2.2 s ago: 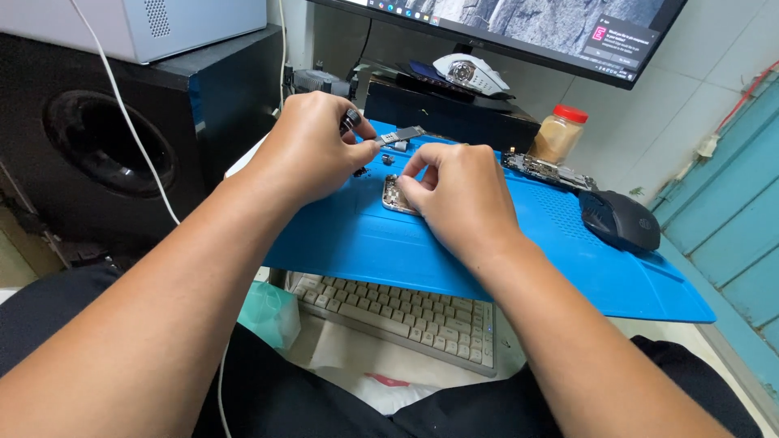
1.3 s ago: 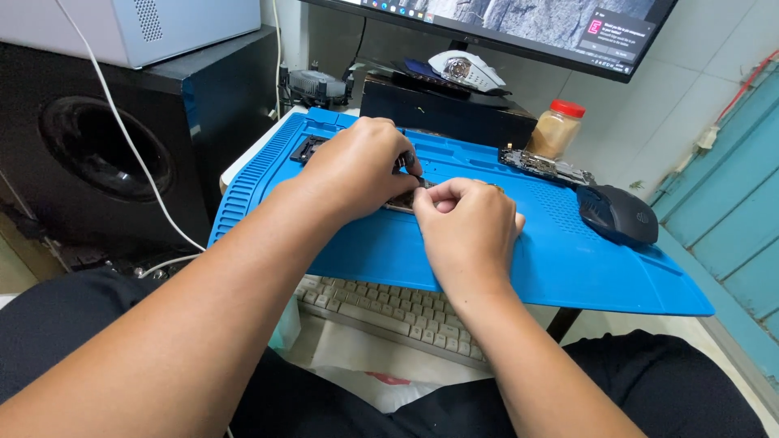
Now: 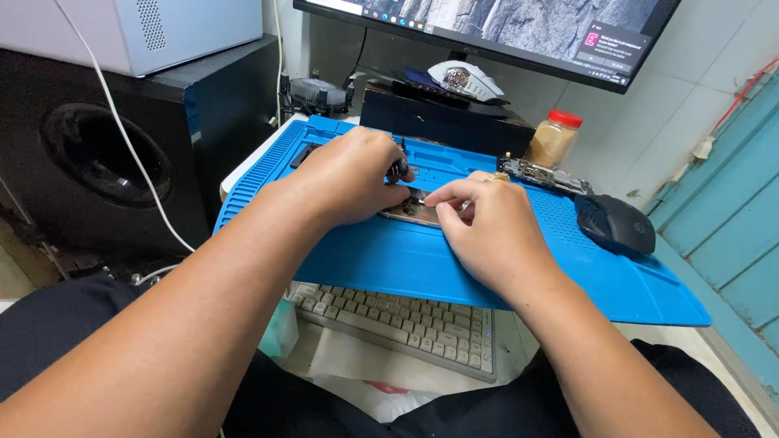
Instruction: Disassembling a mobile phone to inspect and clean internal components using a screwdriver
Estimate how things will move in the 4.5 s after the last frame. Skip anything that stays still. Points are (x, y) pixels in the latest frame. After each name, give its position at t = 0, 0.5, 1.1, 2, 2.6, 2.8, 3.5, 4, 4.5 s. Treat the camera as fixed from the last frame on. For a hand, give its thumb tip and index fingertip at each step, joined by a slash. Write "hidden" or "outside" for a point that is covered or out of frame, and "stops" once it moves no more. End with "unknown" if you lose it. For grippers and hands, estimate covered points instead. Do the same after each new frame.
black precision screwdriver: (397, 169) (403, 168) (372, 113) (329, 106) (354, 149) (356, 142) (367, 120) (378, 116) (387, 118)
opened phone housing: (420, 211) (420, 211) (420, 211) (416, 208) (398, 208) (398, 206) (464, 215) (459, 222) (462, 228)
thin dark metal strip: (421, 197) (433, 199) (440, 147) hidden hidden hidden hidden hidden hidden
left hand: (407, 193)/(400, 167) (405, 189)/(394, 170) (402, 118)/(395, 114) (344, 109)/(356, 113) (352, 165)/(353, 151) (359, 158)/(358, 143) (395, 147)/(393, 167) (415, 146)/(412, 160) (418, 139)/(405, 174)
right hand: (447, 205)/(429, 208) (451, 205)/(444, 186) (468, 172)/(461, 166) (389, 209)/(381, 202) (388, 213)/(391, 206) (387, 216)/(391, 204) (392, 187)/(413, 144) (441, 150)/(432, 161) (438, 147)/(414, 167)

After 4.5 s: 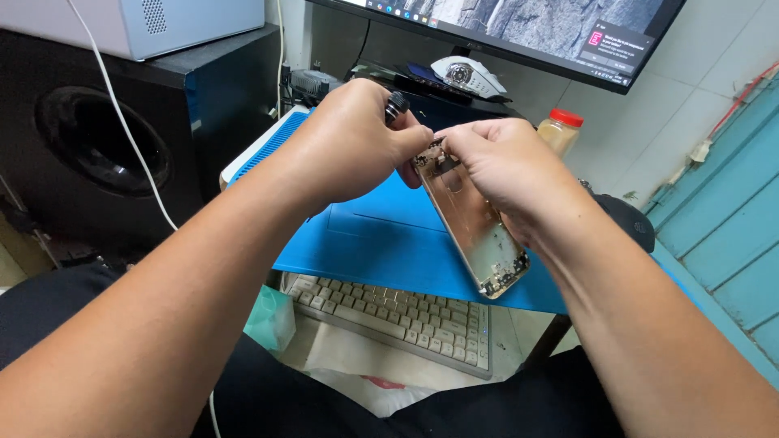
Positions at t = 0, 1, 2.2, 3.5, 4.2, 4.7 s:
black precision screwdriver: (393, 109) (379, 119) (390, 165) (326, 97) (324, 102) (325, 103)
opened phone housing: (471, 221) (476, 206) (451, 223) (445, 210) stops
left hand: (424, 132)/(410, 167) (413, 142)/(397, 162) (399, 190)/(405, 206) (341, 103)/(356, 116) (328, 121)/(345, 119) (331, 122)/(346, 120)
right hand: (443, 141)/(418, 161) (444, 133)/(446, 132) (435, 247)/(409, 209) (422, 225)/(402, 201) (393, 158)/(391, 162) (363, 170)/(366, 168)

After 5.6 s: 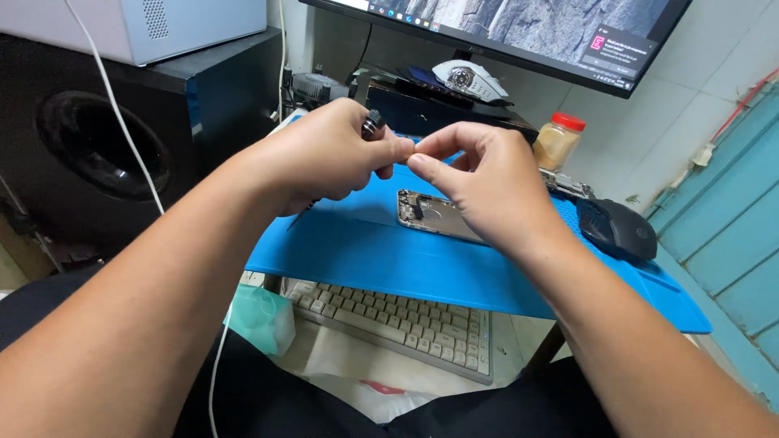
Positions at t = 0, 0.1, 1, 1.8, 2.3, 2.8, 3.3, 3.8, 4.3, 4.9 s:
black precision screwdriver: (368, 129) (369, 132) (320, 161) (328, 166) (323, 131) (322, 111) (333, 108) (371, 130) (375, 134) (377, 137)
left hand: (398, 148)/(389, 179) (408, 148)/(395, 182) (365, 117)/(370, 140) (374, 127)/(373, 149) (310, 68)/(352, 87) (341, 106)/(332, 108) (351, 99)/(354, 113) (386, 115)/(377, 122) stops
right hand: (418, 164)/(416, 155) (422, 161)/(418, 155) (419, 186)/(412, 195) (415, 195)/(411, 201) (438, 192)/(433, 196) (413, 217)/(420, 194) (415, 183)/(419, 172) (423, 183)/(421, 167) (423, 183)/(423, 174) (419, 183)/(421, 174)

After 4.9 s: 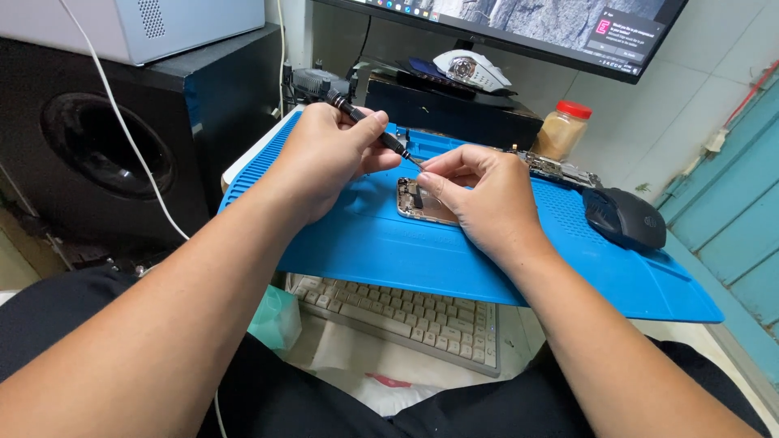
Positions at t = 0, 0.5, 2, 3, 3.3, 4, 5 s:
black precision screwdriver: (376, 130) (372, 129) (400, 119) (414, 115) (407, 114) (420, 119) (401, 117)
opened phone housing: (433, 204) (433, 204) (453, 210) stops
left hand: (385, 112)/(378, 119) (386, 112)/(378, 117) (418, 127)/(407, 61) (428, 132)/(430, 62) (424, 128)/(419, 62) (426, 135)/(437, 63) (411, 120)/(405, 49)
right hand: (419, 175)/(421, 166) (418, 179)/(421, 170) (401, 212)/(399, 194) stops

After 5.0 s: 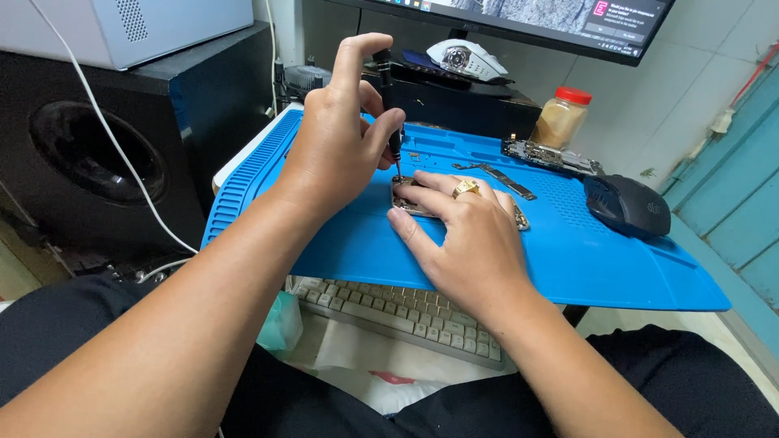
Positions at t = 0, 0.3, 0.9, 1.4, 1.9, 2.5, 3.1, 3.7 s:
black precision screwdriver: (391, 109) (392, 110) (402, 113) (410, 113) stops
left hand: (401, 112)/(391, 40) (402, 117)/(395, 47) (410, 123)/(413, 48) (421, 117)/(428, 55) (424, 111)/(427, 53) stops

